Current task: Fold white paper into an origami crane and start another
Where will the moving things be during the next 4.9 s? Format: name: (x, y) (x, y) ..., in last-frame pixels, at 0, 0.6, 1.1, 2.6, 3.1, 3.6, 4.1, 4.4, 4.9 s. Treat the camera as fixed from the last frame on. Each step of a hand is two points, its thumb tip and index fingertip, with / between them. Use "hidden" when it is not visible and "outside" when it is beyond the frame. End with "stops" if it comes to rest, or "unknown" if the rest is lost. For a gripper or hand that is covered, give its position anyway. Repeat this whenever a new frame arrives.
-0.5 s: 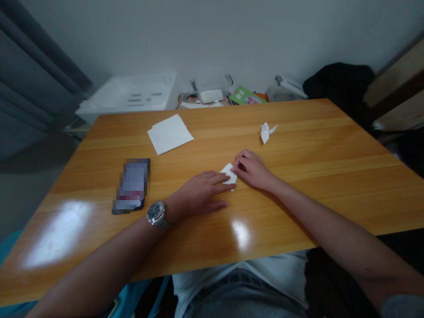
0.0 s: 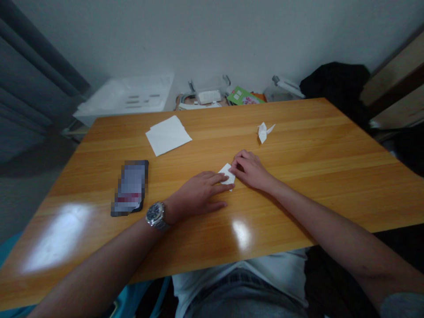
left hand: (226, 204)/(234, 188) (226, 204)/(236, 188) (223, 209)/(235, 195) (219, 180)/(220, 176) (218, 174)/(217, 176) (220, 179)/(223, 177) (221, 186)/(226, 179) (220, 184)/(224, 178) (221, 191)/(227, 177)
right hand: (230, 168)/(234, 170) (233, 178)/(237, 167) (235, 170)/(238, 165) (230, 179)/(226, 175) (227, 176)/(224, 175) (229, 172)/(226, 173) (233, 170)/(226, 170) stops

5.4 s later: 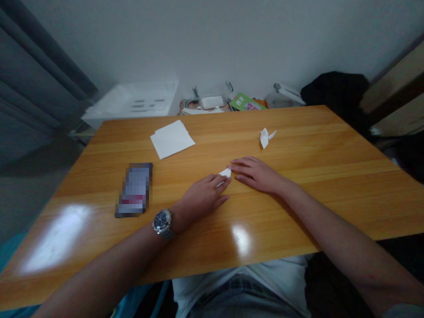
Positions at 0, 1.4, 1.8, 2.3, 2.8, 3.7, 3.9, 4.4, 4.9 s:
right hand: (238, 177)/(228, 169) (237, 176)/(228, 169) (239, 191)/(227, 175) (238, 180)/(230, 166) (238, 192)/(227, 174) (237, 180)/(228, 166) (233, 190)/(222, 171) (232, 191)/(222, 171) (234, 180)/(228, 160)

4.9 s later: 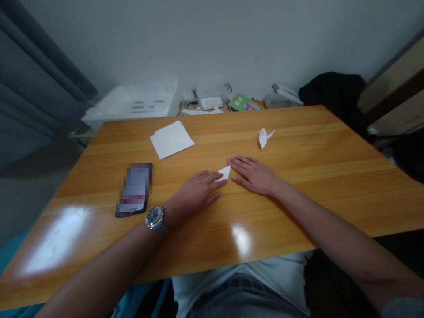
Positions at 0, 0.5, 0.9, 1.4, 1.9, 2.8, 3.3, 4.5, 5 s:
left hand: (220, 193)/(227, 182) (216, 192)/(225, 182) (219, 192)/(225, 180) (220, 193)/(225, 179) (218, 189)/(221, 175) (221, 190)/(226, 177) (224, 186)/(225, 174) (223, 179)/(222, 176) (224, 179)/(220, 178)
right hand: (233, 179)/(227, 160) (233, 187)/(225, 172) (234, 190)/(225, 174) (242, 180)/(233, 168) (240, 184)/(232, 174) (233, 178)/(225, 171) (231, 176)/(228, 169) (227, 179)/(227, 175) (224, 180)/(228, 178)

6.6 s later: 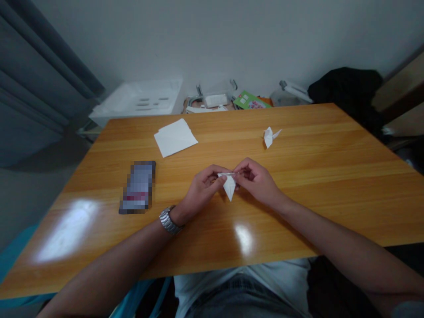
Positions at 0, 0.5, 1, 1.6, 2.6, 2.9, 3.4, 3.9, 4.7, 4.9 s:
right hand: (231, 177)/(236, 174) (233, 175)/(232, 171) (230, 176)/(233, 175) (234, 179)/(232, 177) (233, 177)/(229, 177) (234, 174)/(229, 175) (233, 173)/(230, 175) (229, 179)/(229, 181) (231, 175)/(229, 177) (230, 174)/(230, 177)

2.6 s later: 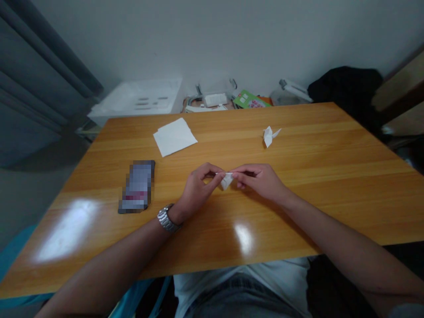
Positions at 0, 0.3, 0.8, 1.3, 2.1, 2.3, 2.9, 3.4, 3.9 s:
right hand: (232, 176)/(228, 177) (234, 173)/(229, 174) (233, 173)/(230, 175) (228, 179)/(229, 180) (230, 174)/(229, 177) (230, 174)/(230, 176) (227, 170)/(228, 173) (227, 169)/(227, 176) (234, 180)/(229, 172)

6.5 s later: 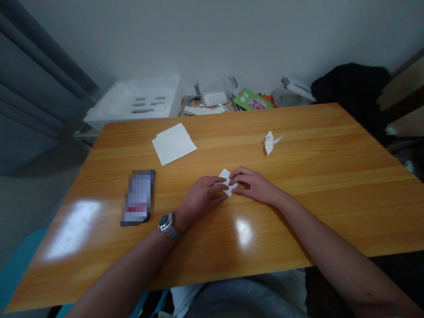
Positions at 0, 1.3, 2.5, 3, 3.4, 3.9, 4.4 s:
partly folded white origami paper: (227, 183) (227, 183) (224, 183) (225, 183) (226, 181) (226, 178) (226, 174)
left hand: (226, 196)/(229, 189) (224, 191)/(226, 185) (223, 187)/(224, 178) (220, 184)/(223, 179) (219, 177)/(218, 178) (220, 177)/(217, 176) (219, 173)/(218, 172)
right hand: (234, 191)/(229, 188) (233, 188)/(229, 187) (233, 185)/(227, 184) (232, 183)/(226, 180) (231, 180)/(232, 180) (230, 174)/(233, 176) (230, 172)/(232, 173)

